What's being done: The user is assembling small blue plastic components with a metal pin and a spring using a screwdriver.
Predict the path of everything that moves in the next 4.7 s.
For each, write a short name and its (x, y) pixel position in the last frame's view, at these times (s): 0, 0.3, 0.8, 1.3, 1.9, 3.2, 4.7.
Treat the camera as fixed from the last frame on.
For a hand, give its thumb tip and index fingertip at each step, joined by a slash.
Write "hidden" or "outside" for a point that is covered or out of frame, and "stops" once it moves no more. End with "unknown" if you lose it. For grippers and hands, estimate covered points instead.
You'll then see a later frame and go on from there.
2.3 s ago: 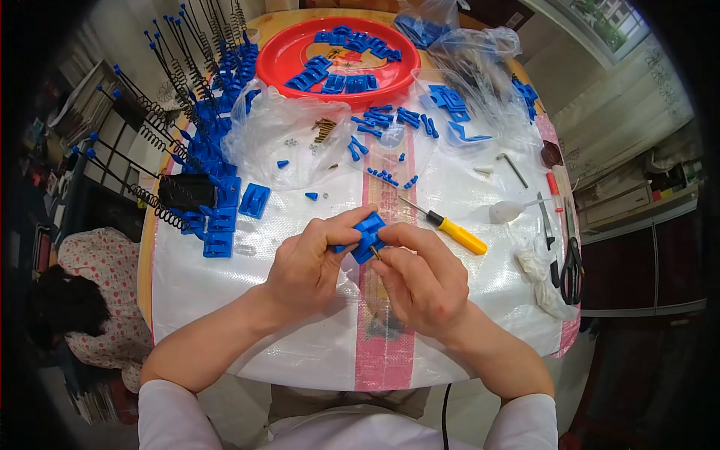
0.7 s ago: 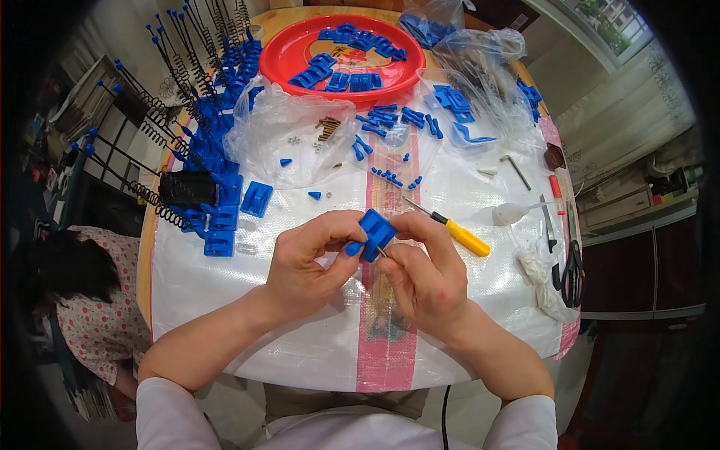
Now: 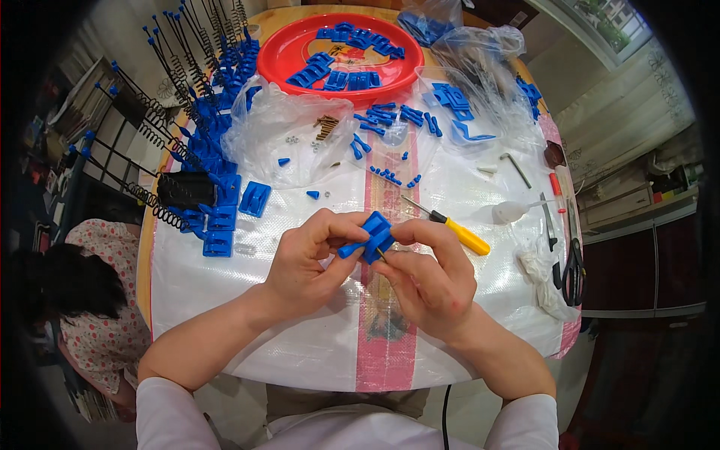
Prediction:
blue plastic hinged bracket: (375, 236) (377, 239) (376, 238) (372, 237) (373, 231) (372, 238) (355, 242)
brass screw: (380, 254) (384, 256) (387, 252) (385, 239) (392, 230) (393, 238) (355, 251)
left hand: (358, 252)/(365, 234) (362, 255)/(371, 238) (363, 249)/(374, 207) (363, 240)/(377, 210) (371, 252)/(378, 191) (369, 259)/(378, 213) (331, 256)/(360, 214)
right hand: (380, 265)/(393, 255) (381, 268)/(396, 262) (383, 262)/(400, 252) (391, 247)/(395, 232) (397, 236)/(400, 223) (398, 241)/(402, 236) (385, 256)/(387, 218)

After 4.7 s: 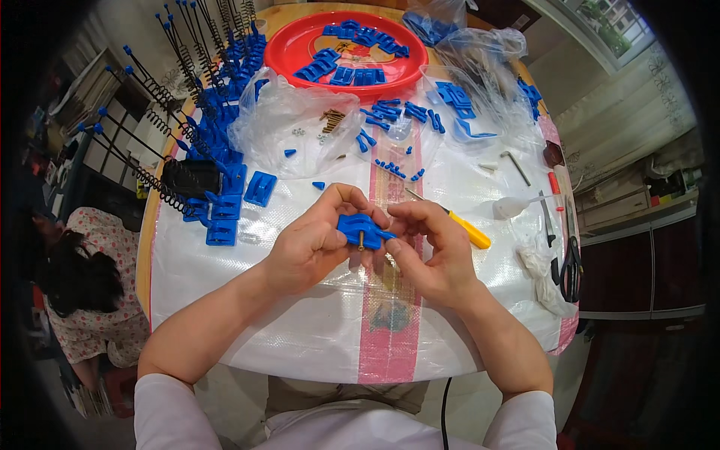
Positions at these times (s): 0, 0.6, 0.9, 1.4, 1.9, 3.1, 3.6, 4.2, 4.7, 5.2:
blue plastic hinged bracket: (361, 231) (372, 214) (377, 216) (376, 216) (375, 217) (375, 226) (368, 218) (383, 206) (381, 207) (380, 212)
brass screw: (361, 240) (371, 233) (373, 234) (370, 231) (370, 235) (376, 242) (370, 229) (395, 218) (393, 222) (395, 227)
left hand: (338, 243)/(367, 204) (377, 251)/(379, 181) (378, 251)/(386, 183) (378, 249)/(382, 180) (379, 254)/(382, 184) (387, 257)/(386, 202) (379, 242)/(376, 200) (360, 210)/(379, 188) (367, 228)/(370, 194) (375, 235)/(379, 182)
right hand: (390, 245)/(394, 208) (407, 236)/(410, 225) (404, 238)/(414, 227) (401, 237)/(410, 224) (396, 242)/(406, 225) (399, 235)/(402, 205) (389, 251)/(392, 237) (399, 232)/(406, 222) stops

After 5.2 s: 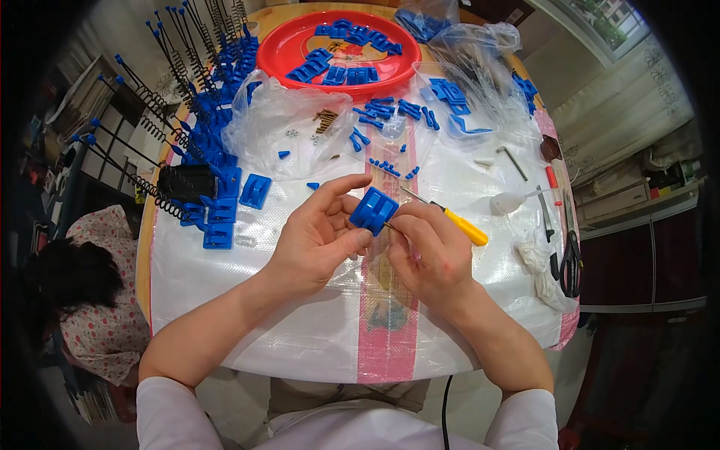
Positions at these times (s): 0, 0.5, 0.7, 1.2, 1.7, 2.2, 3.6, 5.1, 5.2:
blue plastic hinged bracket: (374, 211) (375, 216) (375, 215) (377, 215) (380, 228) (379, 215) (381, 217) (372, 212) (372, 213)
brass screw: (389, 226) (390, 228) (391, 227) (384, 224) (389, 213) (397, 208) (400, 207) (388, 225) (389, 225)
left hand: (370, 235)/(372, 182) (371, 242)/(371, 181) (367, 240)/(372, 190) (366, 228)/(375, 193) (366, 227)/(379, 217) (360, 221)/(366, 201) (363, 229)/(369, 209) (365, 225)/(367, 201) (365, 226)/(366, 202)
right hand: (394, 236)/(397, 222) (398, 239)/(401, 223) (396, 239)/(401, 224) (395, 232)/(400, 221) (397, 225)/(397, 210) (402, 222)/(407, 211) (401, 226)/(407, 209) (394, 232)/(401, 223) (395, 232)/(401, 225)

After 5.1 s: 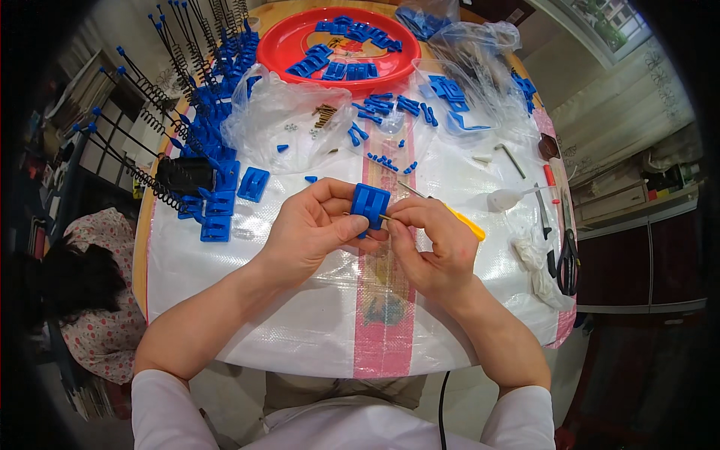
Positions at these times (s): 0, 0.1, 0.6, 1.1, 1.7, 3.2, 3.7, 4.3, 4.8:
blue plastic hinged bracket: (370, 206) (370, 206) (370, 211) (373, 210) (374, 215) (373, 211) (399, 186) (390, 190) (377, 200)
small silver nut: (325, 179) (325, 179) (325, 179) (325, 179) (325, 179) (325, 179) hidden hidden (358, 201)
left hand: (363, 219)/(365, 195) (363, 220)/(364, 196) (363, 227)/(365, 206) (365, 224)/(372, 195) (369, 227)/(374, 200) (375, 236)/(375, 229) (321, 181)/(325, 161) (321, 182)/(322, 175) (353, 206)/(357, 193)
right hand: (392, 225)/(399, 217) (393, 226)/(399, 218) (389, 228)/(393, 223) (390, 228)/(393, 212) (388, 227)/(397, 207) (389, 229)/(391, 204) (412, 193)/(411, 182) (407, 196)/(403, 185) (392, 211)/(390, 193)

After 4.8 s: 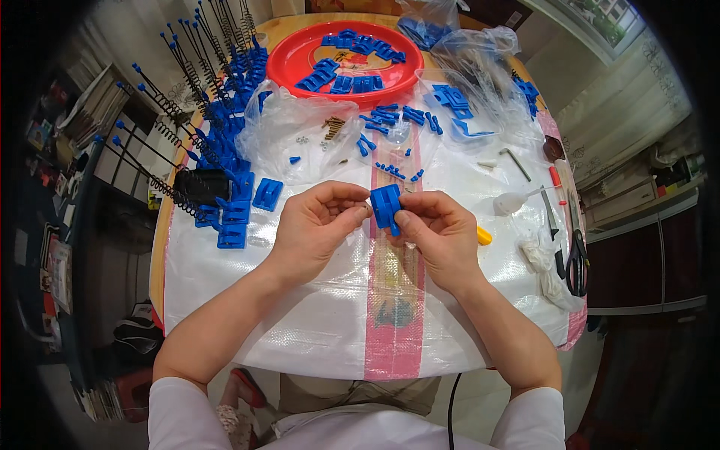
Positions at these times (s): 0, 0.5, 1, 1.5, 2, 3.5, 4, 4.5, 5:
blue plastic hinged bracket: (386, 207) (385, 203) (381, 210) (376, 215) (370, 221) (335, 188) stops
yellow-handled screwdriver: (483, 235) (483, 235) (483, 235) (483, 235) (483, 235) (432, 182) (425, 192) stops
left hand: (362, 213)/(366, 200) (365, 212)/(370, 199) (367, 217)/(368, 206) (366, 219)/(372, 186) (358, 219)/(379, 191) (320, 175)/(345, 159) (322, 180)/(342, 161) (322, 179)/(342, 160) (317, 173)/(339, 156)
right hand: (400, 217)/(397, 200) (399, 217)/(399, 198) (396, 220)/(394, 203) (394, 227)/(391, 208) (394, 235)/(392, 219) (444, 195)/(448, 174) (439, 206)/(445, 183) (437, 203)/(447, 178) (434, 207)/(440, 190)

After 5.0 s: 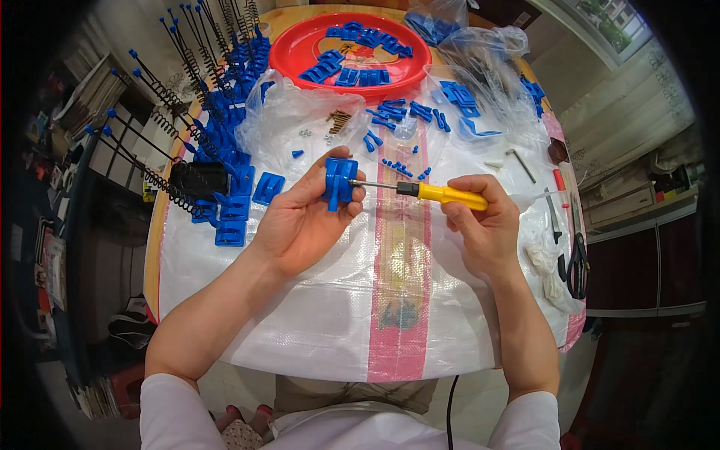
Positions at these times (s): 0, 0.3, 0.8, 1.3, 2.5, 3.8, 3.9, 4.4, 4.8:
blue plastic hinged bracket: (340, 182) (340, 181) (346, 184) (351, 189) (352, 193) (349, 186) stops
brass screw: (351, 182) (351, 180) (358, 182) (363, 188) (365, 188) (362, 183) stops
left hand: (323, 169)/(345, 151) (323, 169)/(343, 149) (328, 172)/(356, 157) (333, 173)/(363, 163) (334, 180)/(368, 171) (331, 172)/(364, 167) stops
right hand: (443, 207)/(449, 190) (456, 193)/(454, 192) (458, 189)/(457, 188) (462, 194)/(466, 181) (471, 192)/(472, 178) (462, 190)/(458, 190) (457, 193)/(458, 193) (461, 190)/(464, 184) (457, 196)/(461, 182)

